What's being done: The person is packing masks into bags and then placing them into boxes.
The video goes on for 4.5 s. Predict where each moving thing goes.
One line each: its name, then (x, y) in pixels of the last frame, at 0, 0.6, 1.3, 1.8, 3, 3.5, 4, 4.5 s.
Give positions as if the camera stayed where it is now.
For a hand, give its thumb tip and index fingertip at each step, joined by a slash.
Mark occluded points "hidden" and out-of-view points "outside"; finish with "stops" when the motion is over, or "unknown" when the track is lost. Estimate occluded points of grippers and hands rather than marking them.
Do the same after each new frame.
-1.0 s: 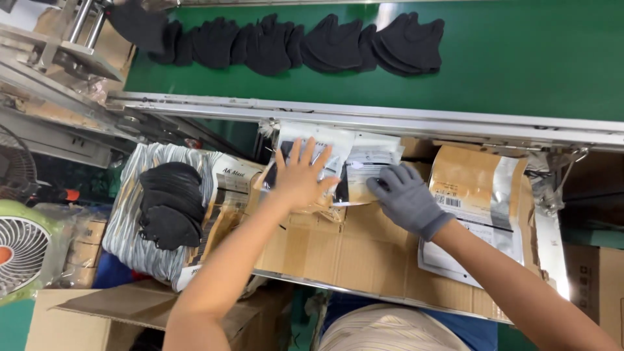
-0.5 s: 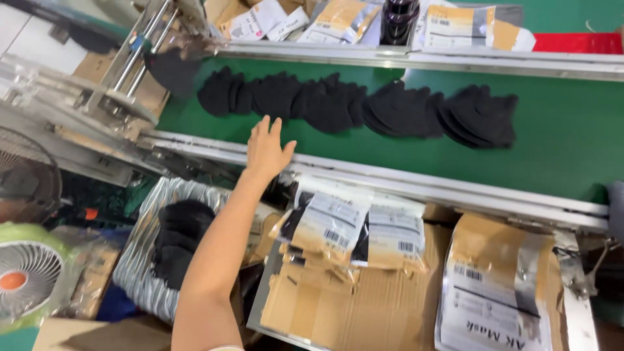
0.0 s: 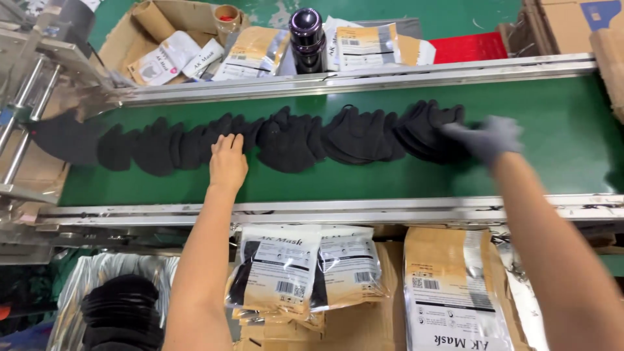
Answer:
stack of black masks: (333, 137) (337, 133) (448, 213) (502, 298) (538, 312) outside outside hidden
orange and white AK Mask bag: (454, 292) (454, 292) (454, 292) (454, 292) (454, 292) (429, 303) outside outside
left hand: (242, 156)/(240, 136) (325, 163)/(315, 129) (421, 229)/(409, 187) (442, 297)/(462, 233) (444, 308)/(461, 296) (464, 319)/(471, 300) outside outside
right hand: (452, 130)/(483, 134) (370, 137)/(403, 112) (434, 239)/(448, 187) (447, 300)/(479, 244) (501, 304)/(511, 270) (458, 327)/(450, 310) outside/(447, 342) outside

